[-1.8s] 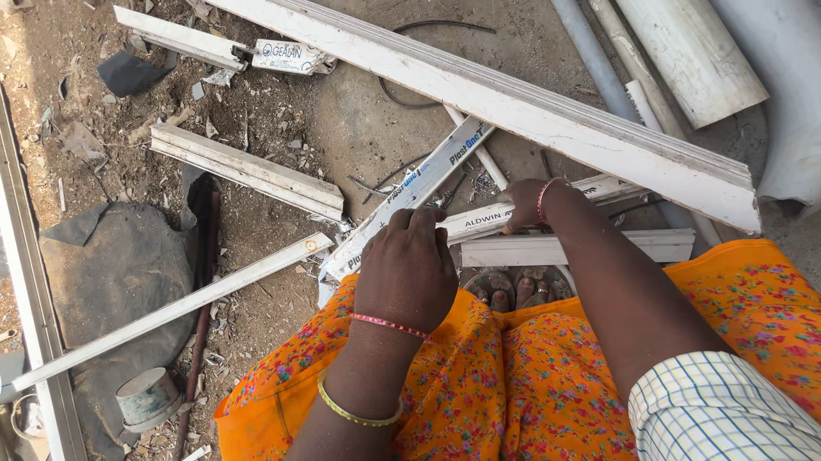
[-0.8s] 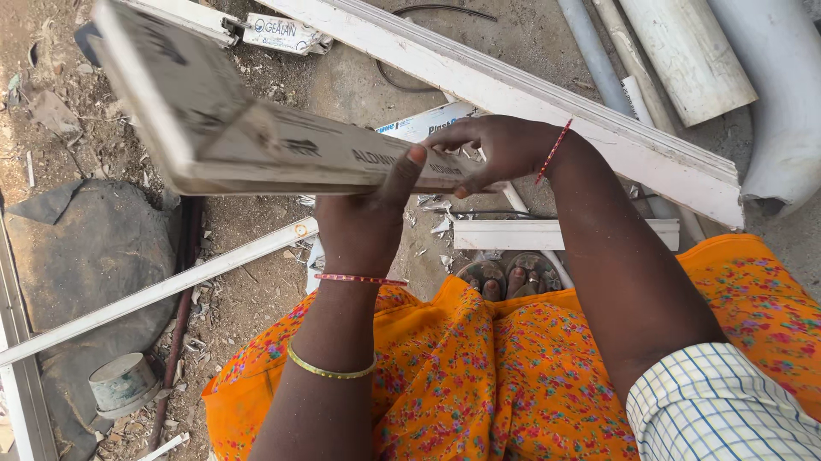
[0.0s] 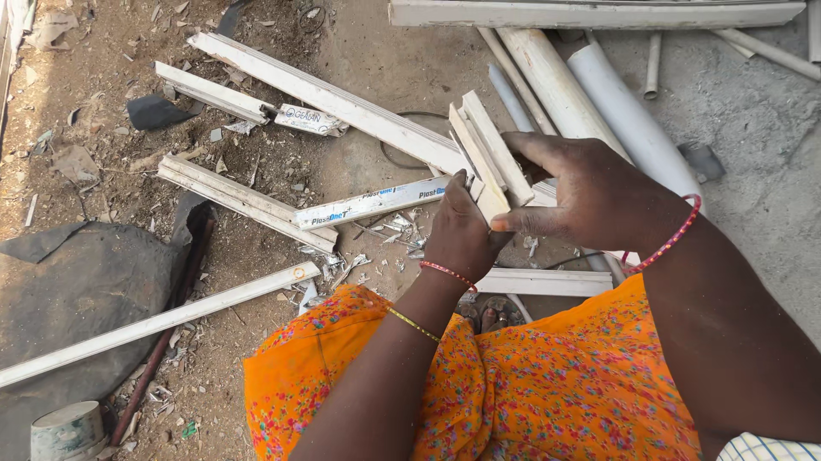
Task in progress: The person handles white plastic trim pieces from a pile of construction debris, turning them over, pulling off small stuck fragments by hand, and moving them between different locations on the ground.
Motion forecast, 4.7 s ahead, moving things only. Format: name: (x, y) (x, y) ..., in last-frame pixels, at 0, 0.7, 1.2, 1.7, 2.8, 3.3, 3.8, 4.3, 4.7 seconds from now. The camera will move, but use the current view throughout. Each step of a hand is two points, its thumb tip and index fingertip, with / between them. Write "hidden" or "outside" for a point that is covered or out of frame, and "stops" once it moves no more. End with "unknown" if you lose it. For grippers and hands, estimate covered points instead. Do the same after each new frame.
white L-shaped ALDWIN frame piece: (488, 166) (554, 173) (562, 184) (554, 176) (575, 151) (536, 175) (369, 129) (443, 114) (401, 116)
black rubber seal strip: hidden hidden hidden hidden hidden hidden (433, 153) (442, 106) (400, 113)
left hand: (517, 222)/(462, 171) (511, 184)/(492, 146) (503, 151)/(497, 154) (495, 153)/(485, 157) (516, 167)/(513, 153) (546, 205)/(520, 159) (355, 112)/(361, 101) (470, 189)/(495, 107) (439, 130)/(446, 98)
right hand: (507, 227)/(501, 141) (606, 172)/(615, 116) (601, 179)/(617, 125) (589, 179)/(610, 128) (634, 142)/(657, 89) (593, 210)/(627, 126) (582, 250)/(585, 151) (490, 255)/(507, 189) (528, 226)/(531, 184)

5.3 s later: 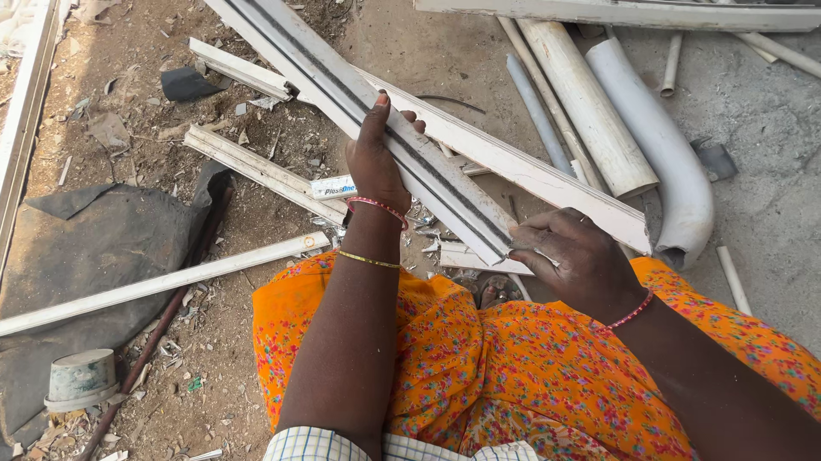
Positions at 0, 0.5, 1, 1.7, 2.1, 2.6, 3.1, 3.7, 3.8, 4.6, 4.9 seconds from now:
white L-shaped ALDWIN frame piece: (346, 102) (372, 118) (381, 117) (382, 118) (322, 108) (251, 92) (224, 113) (288, 85) (293, 84) (308, 72) (296, 68)
black rubber seal strip: (353, 106) (402, 120) (415, 118) (417, 122) (430, 156) (431, 166) (653, 209) (543, 214) stops
left hand: (381, 109)/(389, 98) (400, 126)/(406, 125) (408, 127)/(413, 130) (406, 126)/(412, 128) (353, 112)/(359, 108) (307, 101)/(321, 97) (255, 99)/(278, 98) (299, 104)/(344, 74) (308, 103)/(349, 74) (392, 114)/(380, 76) (390, 113)/(375, 74)
right hand: (518, 261)/(517, 241) (521, 273)/(508, 253) (513, 279)/(511, 262) (509, 288)/(509, 265) (523, 271)/(519, 247) (596, 231)/(595, 221) (736, 235)/(731, 252) (553, 204)/(555, 183) (525, 230)/(517, 228) (503, 250)/(503, 257) (511, 236)/(507, 243)

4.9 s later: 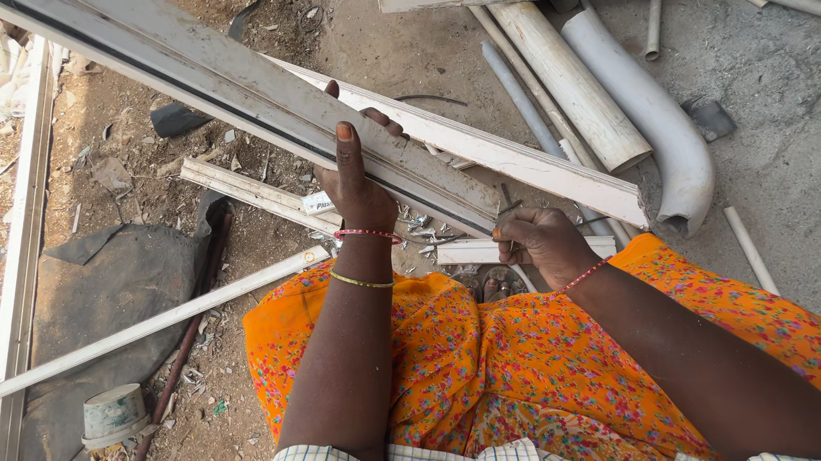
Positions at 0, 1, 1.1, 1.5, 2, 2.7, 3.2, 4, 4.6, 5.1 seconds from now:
white L-shaped ALDWIN frame piece: (250, 96) (303, 128) (303, 127) (322, 128) (350, 121) (356, 118) (352, 114) (334, 109) (386, 63) (500, 50)
dark grey rubber seal strip: hidden hidden hidden hidden hidden (440, 204) (446, 216) (465, 201) (560, 146) (714, 33)
left hand: (343, 129)/(331, 89) (341, 125)/(353, 124) (345, 123)/(364, 131) (354, 122)/(373, 136) (384, 115)/(397, 136) (393, 118)/(412, 143) (357, 113)/(397, 132) (341, 113)/(381, 132) (397, 122)/(378, 117) (464, 153)/(421, 118)
right hand: (502, 229)/(500, 236) (502, 254)/(498, 243) (501, 258)/(499, 247) (499, 277)/(497, 259) (498, 296)/(497, 279) (487, 284)/(500, 266) (491, 274)/(507, 271) (559, 255)/(570, 247) (707, 203)/(734, 201) (805, 133)/outside

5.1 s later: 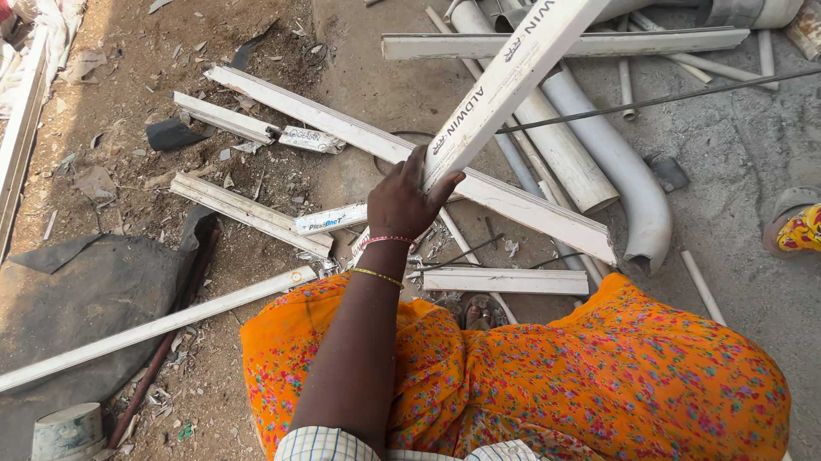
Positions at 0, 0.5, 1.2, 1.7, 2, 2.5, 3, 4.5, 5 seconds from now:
white L-shaped ALDWIN frame piece: (494, 96) (577, 93) (541, 142) (505, 161) (475, 182) (474, 201) (433, 172) (436, 175) (435, 188)
dark grey rubber seal strip: (661, 100) (500, 242) hidden hidden hidden hidden hidden hidden hidden
thin curved black seal strip: hidden hidden hidden hidden hidden (443, 224) (444, 225) (524, 226) (524, 226)
left hand: (460, 179)/(422, 146) (494, 219)/(464, 177) (468, 219)/(478, 183) (460, 226)/(463, 197) (398, 150)/(396, 130) (501, 175)/(500, 97) (449, 126)/(430, 82) (459, 97)/(433, 73) (411, 196)/(371, 125)
right hand: (730, 184)/(753, 166) (517, 179)/(512, 164) (471, 217)/(475, 215) (461, 221)/(467, 218) (451, 231)/(460, 232) (439, 242)/(434, 250) (450, 236)/(446, 247) (485, 216)/(490, 193) (475, 246)/(442, 266)

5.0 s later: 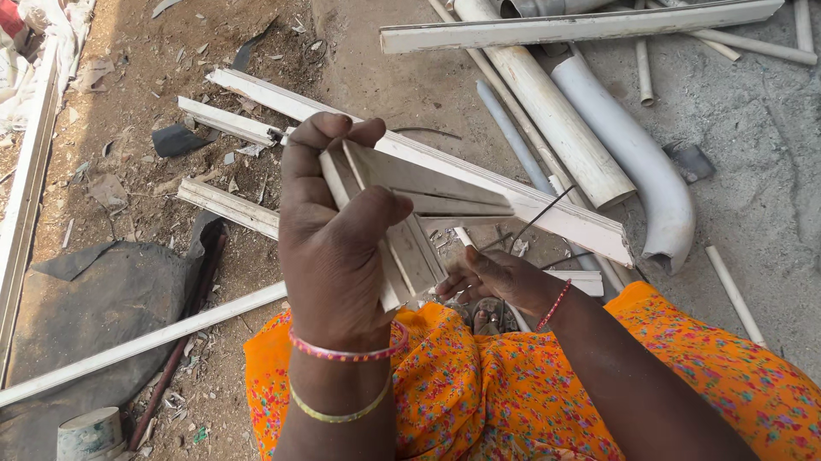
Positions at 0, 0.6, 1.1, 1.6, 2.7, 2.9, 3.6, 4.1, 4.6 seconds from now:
white L-shaped ALDWIN frame piece: (417, 199) (686, 177) (690, 171) (690, 161) (534, 223) (504, 198) (498, 178) (486, 176) (465, 183)
left hand: (392, 209)/(346, 134) (530, 214)/(518, 168) (536, 205)/(543, 178) (538, 204)/(553, 205) (536, 264)/(549, 177) (500, 235)/(506, 174) (475, 147)/(501, 165) (457, 138)/(472, 162) (442, 128)/(472, 157)
right hand: (475, 250)/(444, 270) (668, 170)/(686, 131) (677, 143)/(696, 130) (680, 130)/(671, 136) (484, 234)/(458, 221) (473, 236)/(447, 254) (489, 220)/(487, 212) (480, 226)/(470, 227) (474, 228)/(469, 218)

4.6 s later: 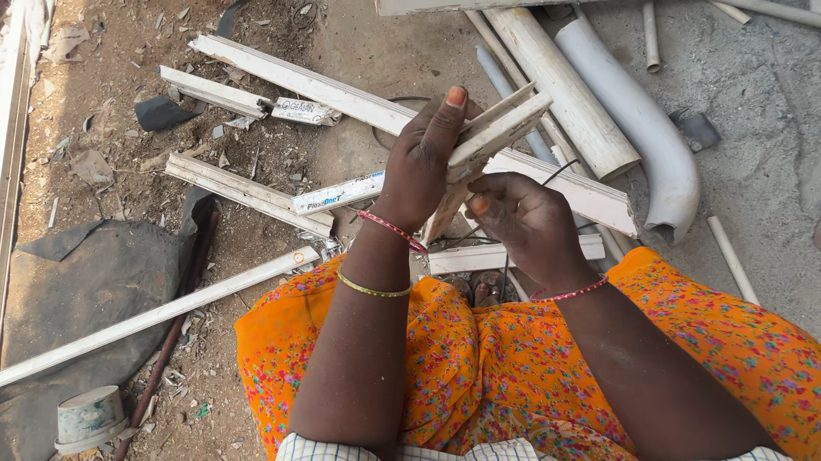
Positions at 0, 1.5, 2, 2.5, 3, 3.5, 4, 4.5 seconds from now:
white L-shaped ALDWIN frame piece: (472, 156) (470, 164) (510, 152) (496, 146) (472, 159) (522, 150) (525, 156) (483, 163)
left hand: (450, 93)/(480, 128) (495, 136)/(491, 104) (542, 151)/(532, 116) (526, 140)/(517, 105) (501, 127)/(502, 95) (530, 165)/(516, 127) (559, 171)/(514, 152) (558, 118)/(511, 93)
right hand: (479, 205)/(474, 194) (484, 203)/(476, 199) (511, 181)/(504, 187) (492, 187)/(486, 195) (497, 197)/(472, 202) (498, 201)/(484, 203) (471, 212)/(455, 222) (483, 182)/(473, 204)

